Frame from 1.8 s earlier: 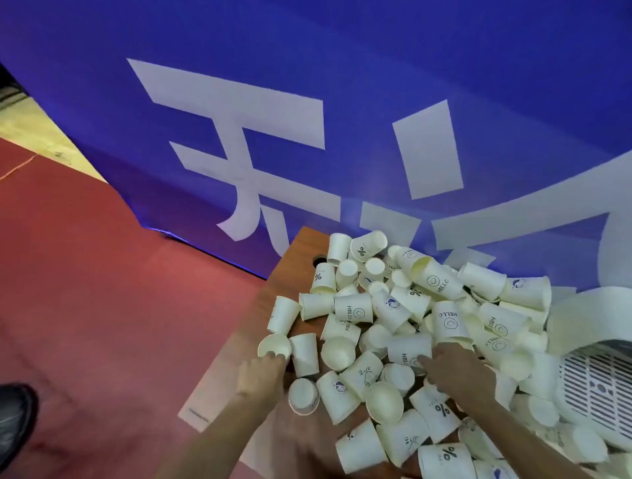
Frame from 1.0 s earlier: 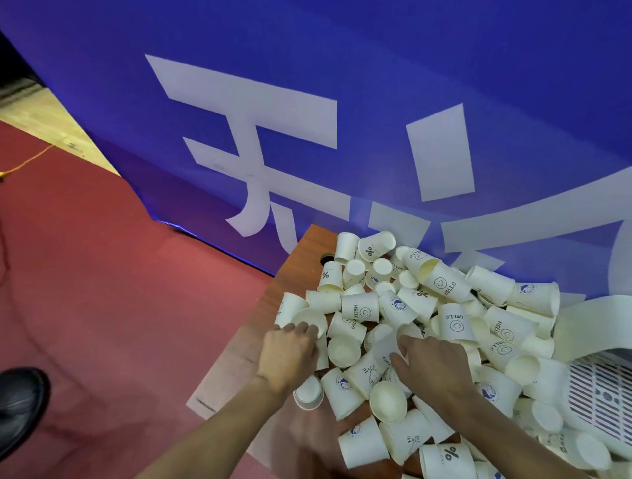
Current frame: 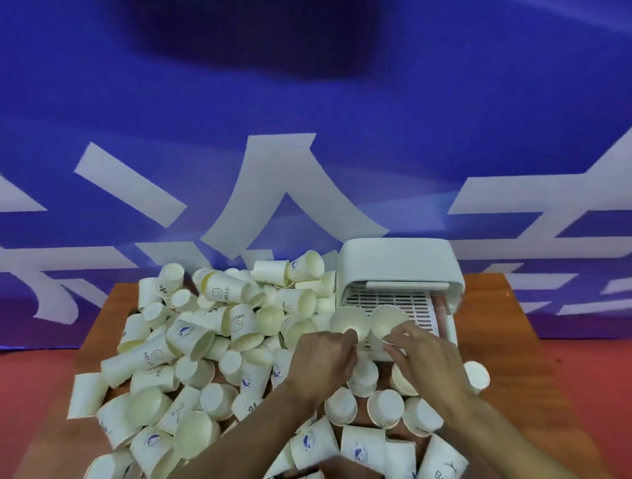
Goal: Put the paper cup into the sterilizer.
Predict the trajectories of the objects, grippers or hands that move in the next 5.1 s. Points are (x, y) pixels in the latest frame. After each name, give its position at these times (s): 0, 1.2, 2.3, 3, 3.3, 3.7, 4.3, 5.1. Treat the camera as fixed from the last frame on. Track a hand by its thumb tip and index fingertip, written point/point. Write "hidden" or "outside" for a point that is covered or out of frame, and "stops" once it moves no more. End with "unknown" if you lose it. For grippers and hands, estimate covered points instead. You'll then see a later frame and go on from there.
white paper cup: (349, 324) (363, 328) (361, 328) (361, 328) (361, 328) (361, 328) hidden hidden
white paper cup: (387, 324) (398, 328) (393, 336) (393, 336) (393, 336) (393, 336) (393, 336) hidden
HELLO smiley paper cup: (244, 326) (244, 326) (242, 324) (221, 331) (249, 332) (327, 324) (370, 321) (366, 326)
paper cup with blue logo: (282, 367) (282, 367) (268, 375) (251, 348) (277, 351) (353, 342) (412, 325) (398, 329)
left hand: (348, 354)/(343, 355) (350, 373)/(358, 358) (235, 361)/(228, 337) (194, 339)/(204, 322) (222, 337)/(237, 321) (321, 341)/(315, 336) (363, 346)/(355, 355) (364, 345)/(359, 347)
right hand: (388, 353)/(387, 347) (396, 342)/(395, 345) (270, 374)/(274, 348) (247, 351)/(251, 346) (285, 353)/(286, 350) (353, 326)/(361, 327) (416, 354)/(420, 348) (396, 347)/(395, 352)

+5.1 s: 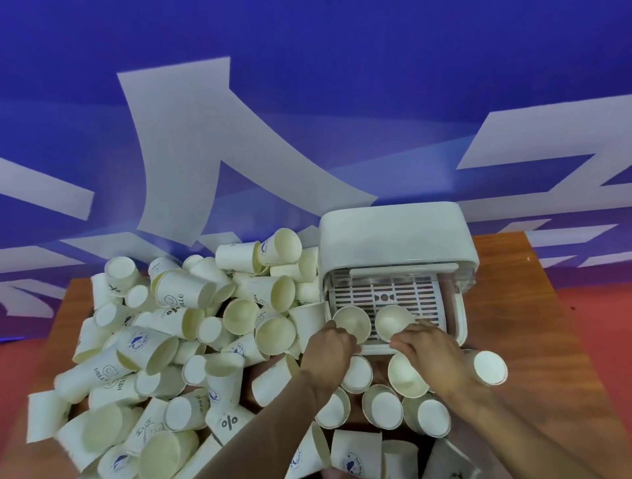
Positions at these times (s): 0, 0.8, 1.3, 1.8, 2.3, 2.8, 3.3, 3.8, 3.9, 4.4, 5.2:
HELLO smiley paper cup: (352, 324) (349, 339) (349, 339) (349, 339) hidden hidden hidden hidden hidden hidden hidden
white paper cup: (357, 373) (357, 373) (361, 381) (351, 351) (358, 350) (347, 316) (351, 321) (350, 322) stops
white paper cup: (407, 373) (407, 373) (403, 369) (392, 353) (395, 325) (415, 312) (391, 318) (397, 316) (397, 317) (393, 323) (393, 323)
paper cup with blue logo: (146, 348) (146, 348) (146, 348) (146, 348) (146, 348) (146, 348) (146, 348) (146, 348) (146, 348) (146, 348) (163, 350)
HELLO smiley paper cup: (183, 291) (183, 291) (183, 291) (183, 291) (183, 291) (183, 291) (183, 291) (183, 291) (183, 291) (183, 291) (167, 282)
left hand: (353, 340)/(348, 341) (340, 395)/(359, 370) (365, 422)/(349, 377) (362, 382)/(337, 330) (365, 370)/(360, 355) (354, 342)/(351, 341) (346, 361)/(349, 361) (349, 351)/(350, 351) (354, 350)/(348, 349) (231, 382)/(236, 378) (119, 370)/(124, 375)
right hand: (391, 341)/(391, 344) (388, 377)/(404, 383) (403, 388)/(411, 399) (385, 370)/(392, 375) (396, 350)/(399, 351) (422, 340)/(415, 335) (394, 344)/(392, 341) (394, 339)/(391, 337) (394, 338)/(391, 337) (333, 359)/(328, 359) (180, 292)/(163, 294)

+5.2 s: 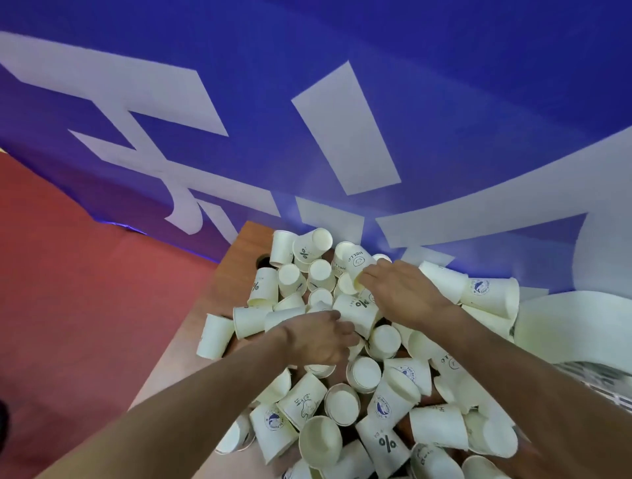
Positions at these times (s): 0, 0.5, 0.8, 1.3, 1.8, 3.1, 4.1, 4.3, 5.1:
paper cup with blue logo: (348, 341) (376, 337) (441, 356) (599, 440) (588, 422) (565, 415) (565, 415) (565, 415) hidden
HELLO smiley paper cup: (370, 277) (391, 282) (472, 311) outside outside hidden (621, 435) stops
paper cup with percent sign: (357, 311) (357, 311) (357, 311) (357, 311) (357, 311) (357, 311) (372, 300) (370, 297) (507, 391)
HELLO smiley paper cup: hidden hidden (399, 287) (399, 287) (399, 287) (399, 287) (394, 287) (397, 280) (572, 401)
left hand: (314, 343)/(319, 351) (343, 345)/(349, 348) (427, 376)/(422, 366) outside (549, 476)/(570, 477) (477, 434)/(488, 432) (344, 329)/(348, 331) (347, 330)/(354, 332) (486, 413)/(480, 412)
right hand: (390, 297)/(371, 290) (407, 322)/(401, 317) (474, 348)/(483, 353) outside outside outside/(621, 443) (394, 284)/(390, 257) (397, 286)/(396, 270) (578, 431)/(579, 429)

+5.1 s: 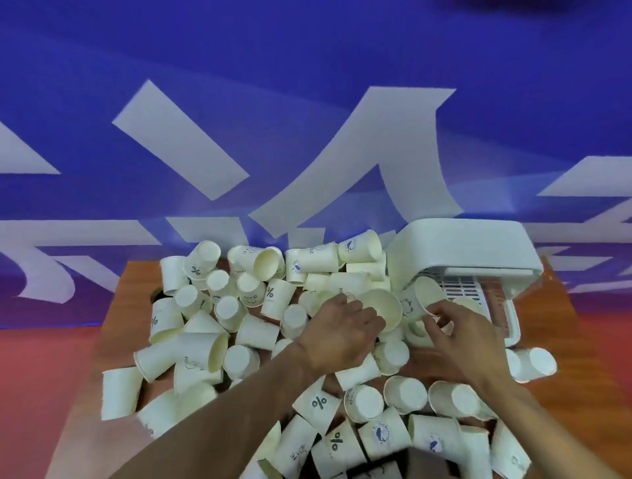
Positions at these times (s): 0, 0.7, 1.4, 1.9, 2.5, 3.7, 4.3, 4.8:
paper cup with percent sign: (379, 310) (446, 309) (437, 316) (436, 316) (436, 316) hidden hidden hidden
HELLO smiley paper cup: (421, 298) (489, 308) (465, 311) stops
white printed paper cup: (259, 262) (259, 262) (259, 262) (259, 262) (259, 262) (384, 288) (448, 306) (442, 307)
white printed paper cup: (348, 284) (348, 284) (348, 284) (348, 284) (349, 285) (419, 299) (526, 311) (493, 304)
left hand: (368, 332)/(365, 333) (441, 337)/(441, 335) (418, 344)/(422, 348) (384, 345)/(388, 340) (244, 328)/(257, 316) (384, 312)/(384, 315) (451, 334)/(453, 333) (441, 332)/(441, 333)
right hand: (426, 316)/(427, 315) (504, 329)/(499, 328) (467, 327)/(462, 329) (464, 331)/(461, 328) (360, 283)/(370, 290) (435, 322)/(435, 317) (543, 334)/(542, 329) (511, 324)/(505, 321)

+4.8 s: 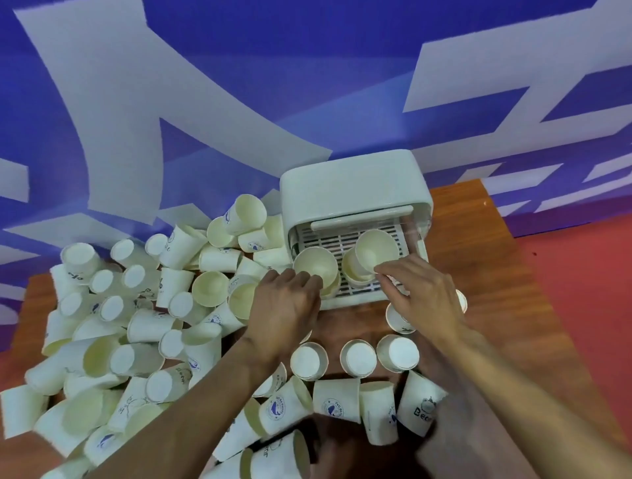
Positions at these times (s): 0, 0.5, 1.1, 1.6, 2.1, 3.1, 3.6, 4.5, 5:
white printed paper cup: (375, 253) (360, 261) (359, 260) (359, 263) (359, 263) (359, 263) (359, 263) hidden hidden
HELLO smiley paper cup: (245, 297) (245, 297) (245, 297) (248, 298) (250, 298) (274, 267) (315, 263) (321, 277) (318, 268)
white printed paper cup: (280, 287) (280, 287) (280, 287) (280, 287) (277, 286) (332, 271) (400, 253) (359, 267) (357, 261)
left hand: (308, 297)/(307, 298) (296, 307)/(303, 312) (292, 290)/(302, 293) (253, 292)/(262, 279) (221, 314)/(220, 317) (272, 295)/(261, 300) (319, 287)/(307, 300) (326, 303)/(318, 308) (320, 287)/(316, 288)
right hand: (384, 274)/(379, 271) (358, 281)/(358, 283) (356, 277)/(356, 279) (329, 294)/(325, 291) (286, 326)/(279, 306) (339, 295)/(337, 288) (409, 282)/(406, 276) (360, 293)/(360, 290) (357, 282)/(356, 282)

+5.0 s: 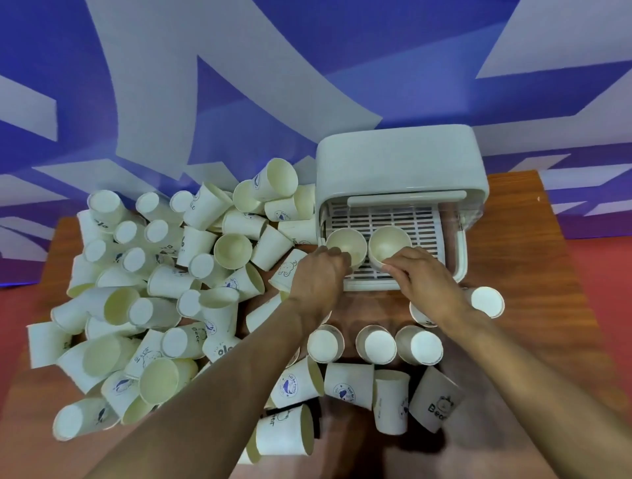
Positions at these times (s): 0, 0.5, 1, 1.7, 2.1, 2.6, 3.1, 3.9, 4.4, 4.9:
white paper cup: (112, 305) (112, 305) (112, 305) (104, 299) (111, 295) (124, 285) (209, 273) (343, 246) stops
paper cup with blue logo: (218, 310) (218, 310) (218, 310) (218, 310) (218, 313) (227, 314) (273, 318) (417, 249) (389, 246) (389, 243)
left hand: (347, 267)/(342, 267) (297, 276)/(300, 266) (168, 325)/(172, 316) (116, 318)/(112, 307) (65, 320)/(106, 294) (65, 310)/(62, 311) (185, 304)/(184, 307) (328, 266)/(327, 277) (345, 273)/(333, 274) (345, 266)/(342, 252)
right hand: (387, 267)/(385, 267) (387, 270)/(387, 261) (312, 334)/(299, 323) (209, 314)/(207, 294) (210, 313)/(203, 294) (212, 331)/(218, 328) (259, 350)/(261, 343) (418, 278)/(415, 269) (389, 260)/(387, 262) (385, 259)/(383, 260)

